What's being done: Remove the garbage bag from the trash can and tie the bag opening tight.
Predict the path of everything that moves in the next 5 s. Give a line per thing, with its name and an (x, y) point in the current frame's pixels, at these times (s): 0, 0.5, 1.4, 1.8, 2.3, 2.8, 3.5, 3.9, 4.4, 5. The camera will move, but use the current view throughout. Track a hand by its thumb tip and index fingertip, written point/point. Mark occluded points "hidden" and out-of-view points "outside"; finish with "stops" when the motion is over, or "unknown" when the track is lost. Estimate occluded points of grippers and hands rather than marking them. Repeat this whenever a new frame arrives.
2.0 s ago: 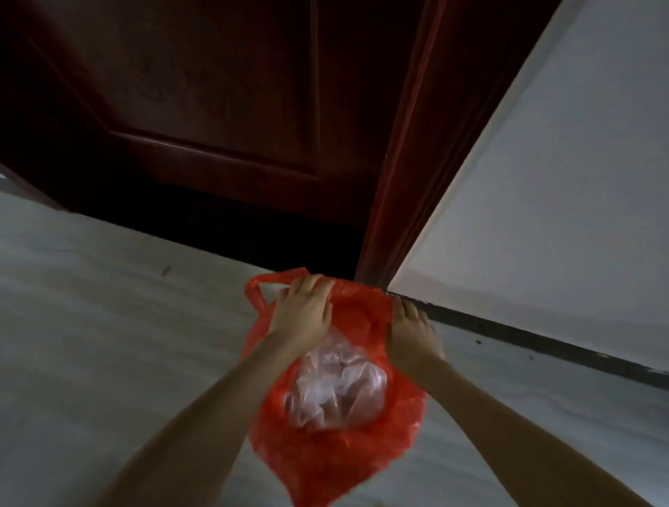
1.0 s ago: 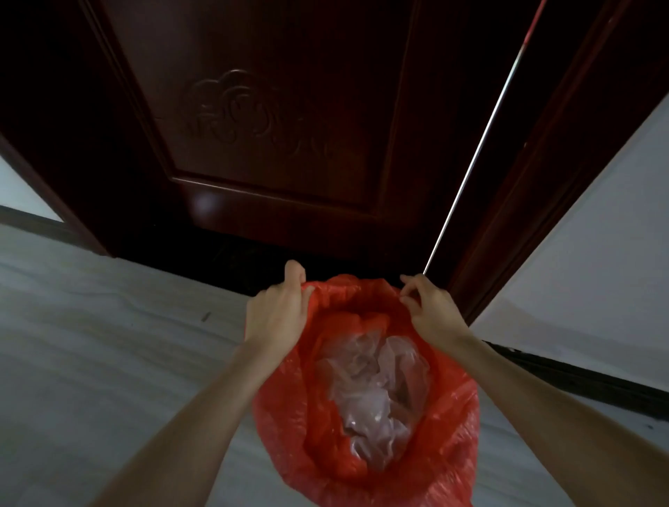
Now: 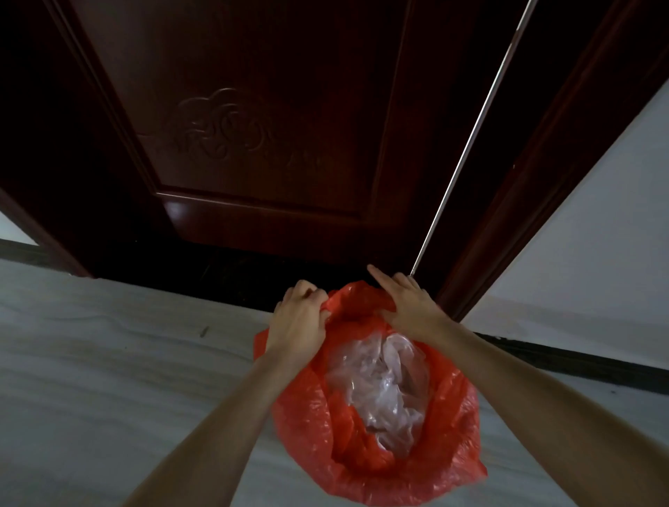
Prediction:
red plastic garbage bag: (374, 395) (370, 398) (394, 424) (395, 386) (398, 396) (401, 402) (420, 386) (416, 388) (408, 368) (403, 407)
lavender perforated plastic trash can: hidden hidden (379, 372) (379, 372) (379, 372) (379, 372) (379, 372) (379, 372) (393, 420) (396, 431)
left hand: (325, 306)/(324, 296) (312, 309)/(319, 305) (331, 388)/(306, 346) (319, 363)/(298, 339) (389, 432)/(330, 346) (376, 415)/(338, 355) (364, 375)/(347, 388) (351, 353)/(351, 384) (361, 259)/(357, 286) (393, 347)/(416, 346)
right hand: (375, 310)/(368, 264) (362, 318)/(334, 273) (466, 385)/(474, 351) (470, 345)/(467, 334) (467, 396)/(490, 387) (463, 457)/(484, 357) (492, 383)/(503, 381) (506, 387)/(507, 399) (496, 282)/(472, 276) (418, 422)/(427, 325)

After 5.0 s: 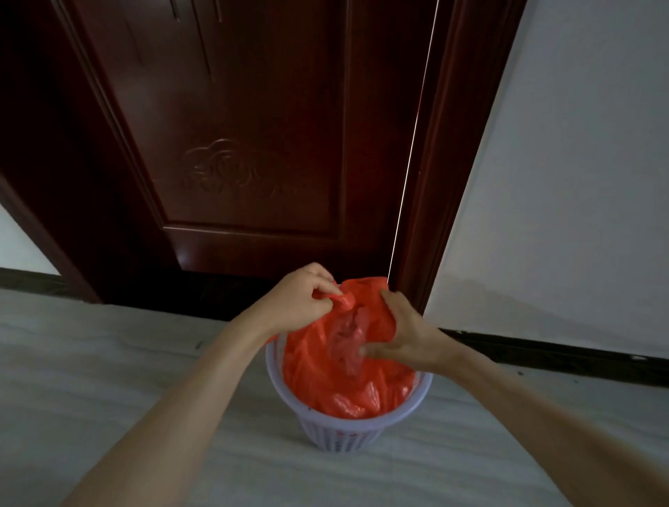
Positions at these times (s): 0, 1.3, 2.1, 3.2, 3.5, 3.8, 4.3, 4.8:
red plastic garbage bag: (347, 353) (356, 347) (506, 252) outside (664, 422) (616, 422) (618, 444) (617, 446)
lavender perforated plastic trash can: (347, 382) (351, 371) (372, 355) stops
left hand: (332, 299)/(350, 299) (285, 347)/(278, 326) (448, 155)/(448, 152) (632, 274)/(662, 268) (627, 334)/(550, 270) (597, 363)/(564, 334) (593, 370)/(572, 342) (557, 354)/(564, 351)
right hand: (350, 351)/(361, 287) (399, 292)/(381, 293) (610, 147)/(589, 165) outside outside (634, 392)/outside outside outside

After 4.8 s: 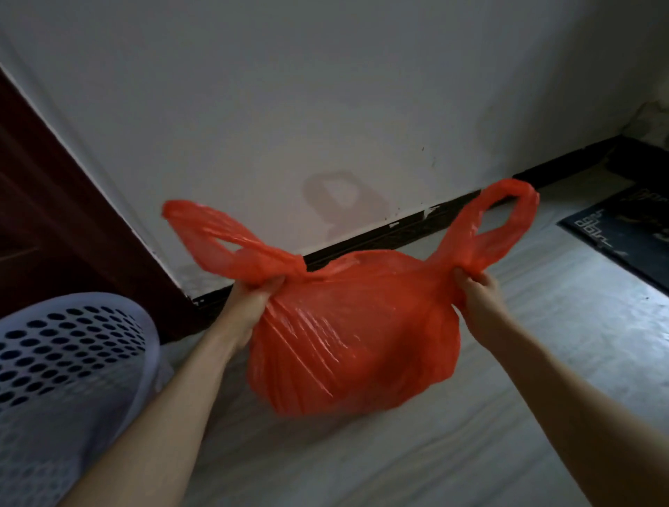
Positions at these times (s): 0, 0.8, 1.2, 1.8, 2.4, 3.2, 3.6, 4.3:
red plastic garbage bag: (355, 332) (365, 344) (361, 335) (369, 361) (362, 361) (366, 355) (369, 372) (366, 370)
left hand: (288, 271)/(291, 265) (298, 309)/(303, 293) (301, 264)/(317, 267) (339, 292)/(334, 276) (317, 268)/(331, 285) (323, 264)/(331, 284) (339, 284)/(347, 292) (327, 289)/(339, 293)
right hand: (452, 272)/(442, 269) (435, 294)/(429, 280) (434, 281)/(426, 281) (413, 290)/(415, 300) (406, 275)/(395, 280) (399, 293)/(398, 294) (410, 280)/(402, 275) (383, 290)/(375, 288)

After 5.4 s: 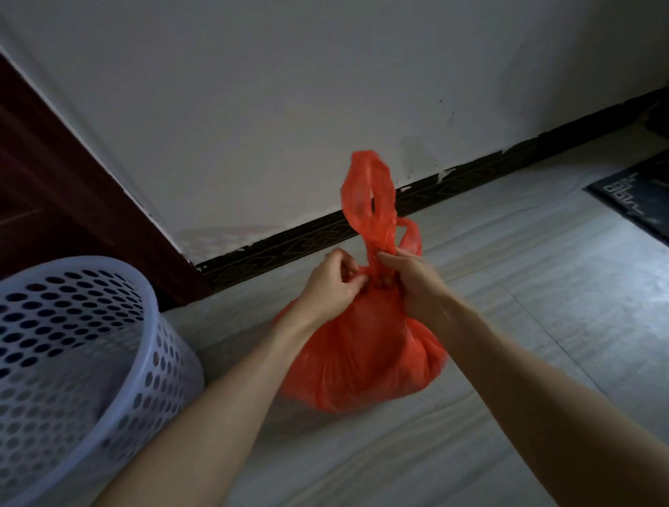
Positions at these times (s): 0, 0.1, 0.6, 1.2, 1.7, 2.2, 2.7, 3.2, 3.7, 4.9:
red plastic garbage bag: (364, 345) (361, 341) (346, 324) (350, 333) (360, 340) (365, 329) (366, 334) (368, 329) (367, 332) (349, 317)
left hand: (362, 277)/(358, 270) (353, 284)/(359, 273) (338, 266)/(342, 257) (377, 292)/(373, 257) (343, 267)/(352, 267) (316, 302)/(320, 299) (307, 269)/(321, 283) (325, 266)/(340, 266) (352, 265)/(342, 258) (339, 259)/(345, 259)
right hand: (374, 257)/(370, 252) (372, 258)/(367, 251) (362, 261)/(350, 275) (378, 269)/(372, 276) (367, 265)/(361, 265) (418, 286)/(399, 269) (405, 274)/(401, 267) (406, 272)/(398, 265) (403, 275)/(393, 252) (407, 271)/(397, 273)

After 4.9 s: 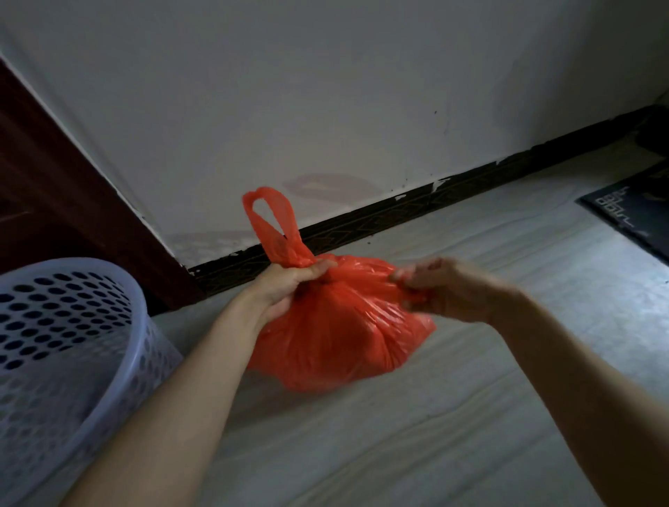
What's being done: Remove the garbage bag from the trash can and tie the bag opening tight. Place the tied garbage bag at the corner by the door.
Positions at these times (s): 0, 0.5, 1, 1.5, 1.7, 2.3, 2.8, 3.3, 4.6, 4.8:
red plastic garbage bag: (340, 324) (321, 309) (346, 346) (338, 330) (338, 331) (334, 340) (338, 341) hidden hidden hidden
left hand: (331, 265)/(338, 266) (320, 284)/(327, 279) (338, 291)/(348, 291) (333, 281)/(341, 273) (334, 278)/(343, 271) (281, 260)/(277, 278) (306, 283)/(271, 306) unknown
right hand: (398, 279)/(388, 281) (424, 265)/(416, 259) (381, 310)/(370, 300) (352, 293)/(352, 282) (339, 289)/(340, 281) (352, 324)/(366, 331) (357, 342)/(368, 359) unknown

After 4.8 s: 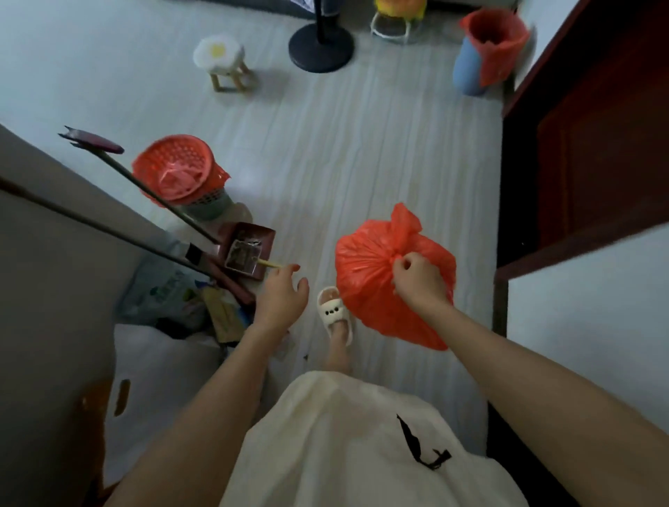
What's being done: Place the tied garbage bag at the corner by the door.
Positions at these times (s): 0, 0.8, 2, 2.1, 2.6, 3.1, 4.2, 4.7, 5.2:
red plastic garbage bag: (392, 280) (249, 0) outside outside outside outside outside outside outside
left hand: (304, 276)/(298, 264) outside/(200, 6) outside outside outside outside outside outside outside
right hand: (397, 257)/(393, 271) outside outside outside outside outside outside outside outside

